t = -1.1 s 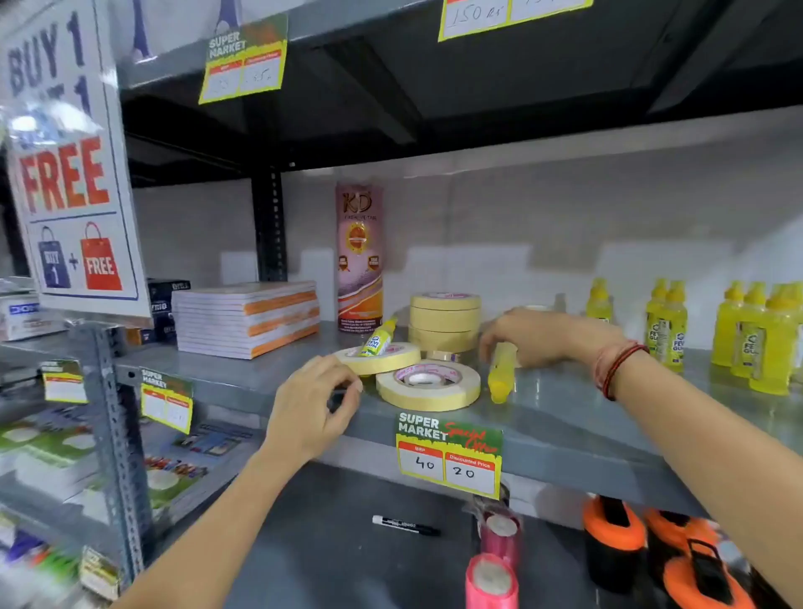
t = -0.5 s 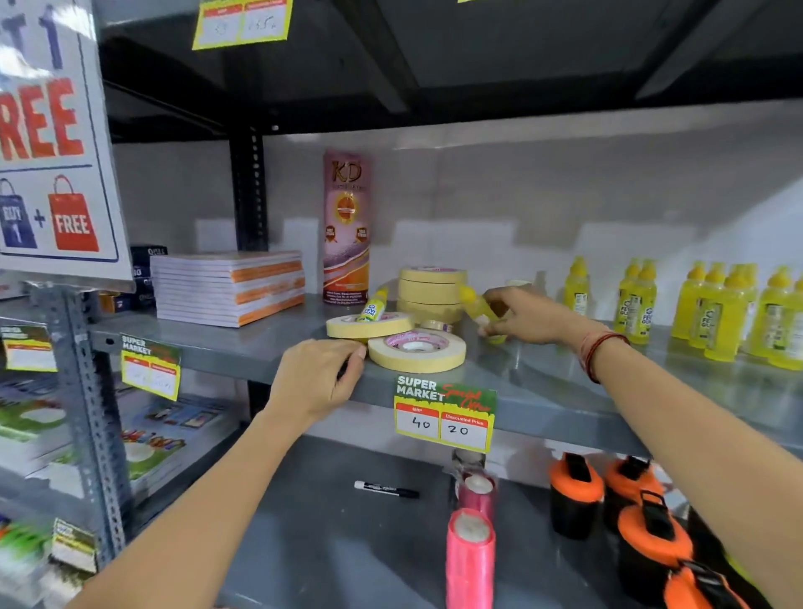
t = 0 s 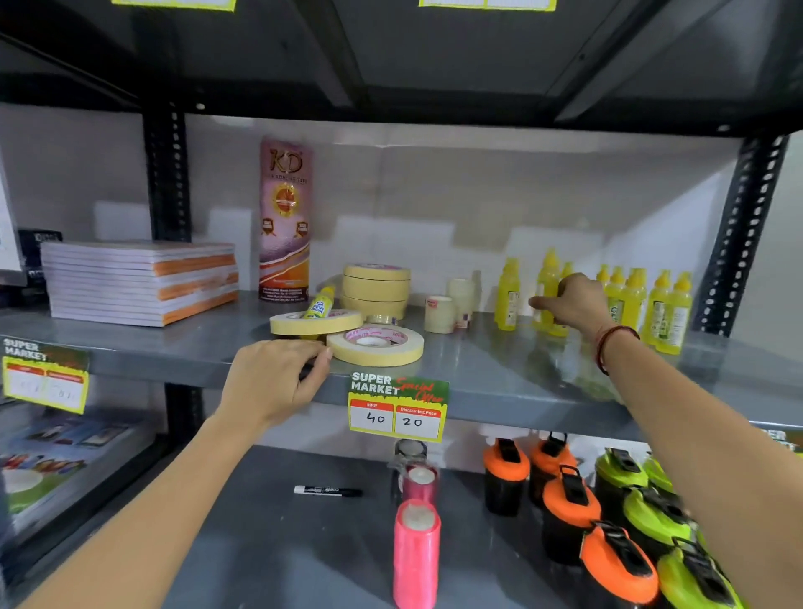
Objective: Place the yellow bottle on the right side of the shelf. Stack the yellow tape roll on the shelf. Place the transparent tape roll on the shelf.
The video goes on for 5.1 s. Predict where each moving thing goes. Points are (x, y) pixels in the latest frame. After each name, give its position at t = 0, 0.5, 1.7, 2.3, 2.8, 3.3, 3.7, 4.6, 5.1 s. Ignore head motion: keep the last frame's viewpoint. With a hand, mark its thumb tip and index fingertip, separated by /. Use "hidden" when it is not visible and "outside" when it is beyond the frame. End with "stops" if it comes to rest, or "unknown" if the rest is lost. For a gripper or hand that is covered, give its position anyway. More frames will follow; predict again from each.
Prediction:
yellow glue bottle: (548, 289) (572, 304) stops
yellow glue bottle: (320, 304) (320, 304) (335, 267) (527, 306) (524, 303) (516, 296) stops
yellow masking tape roll: (315, 323) (315, 323) (315, 323) (315, 323) (315, 323) (311, 324) (355, 236) (371, 266) (377, 263)
left hand: (322, 345)/(311, 371) (324, 344)/(311, 373) (317, 345)/(299, 379) (320, 346)/(309, 370) (322, 345)/(310, 375) (317, 348)/(303, 365) (309, 346)/(301, 370) stops
right hand: (533, 304)/(565, 314) (554, 325)/(580, 328) (317, 266)/(337, 284) (507, 316)/(534, 322) (506, 285)/(529, 290) (317, 338)/(320, 329) (350, 250)/(357, 244) (333, 256)/(352, 261) (332, 357)/(355, 338)

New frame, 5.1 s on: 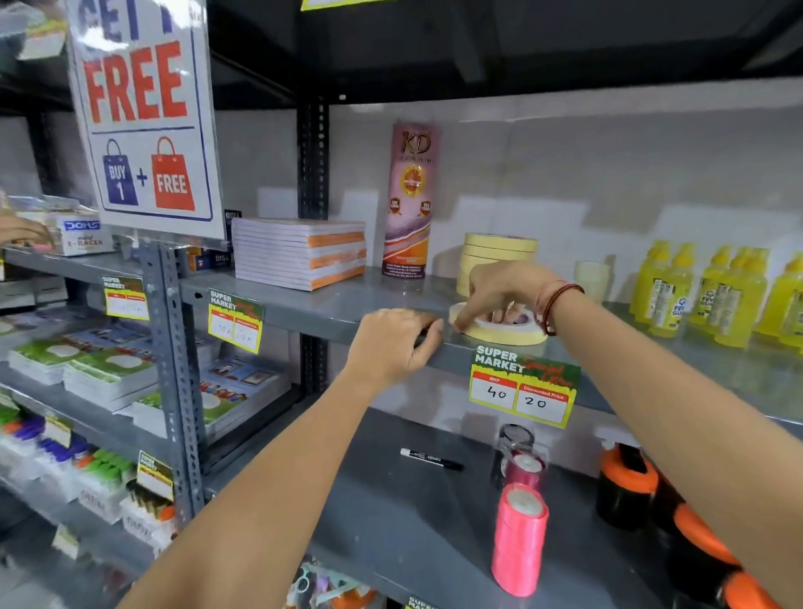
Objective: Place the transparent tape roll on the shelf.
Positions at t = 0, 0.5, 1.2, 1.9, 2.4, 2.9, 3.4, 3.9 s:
yellow masking tape roll: (499, 324) (512, 216) (495, 231) (503, 230) stops
small transparent tape roll: (506, 300) (506, 300) (506, 300) (512, 307) (562, 247) (567, 279) (564, 281) hidden
right hand: (456, 329)/(480, 313) (486, 200)/(499, 204) (476, 233)/(488, 237) (491, 310)/(512, 309) (539, 249)/(554, 253) (556, 275)/(579, 274) (560, 276)/(578, 270) (468, 327)/(482, 320)

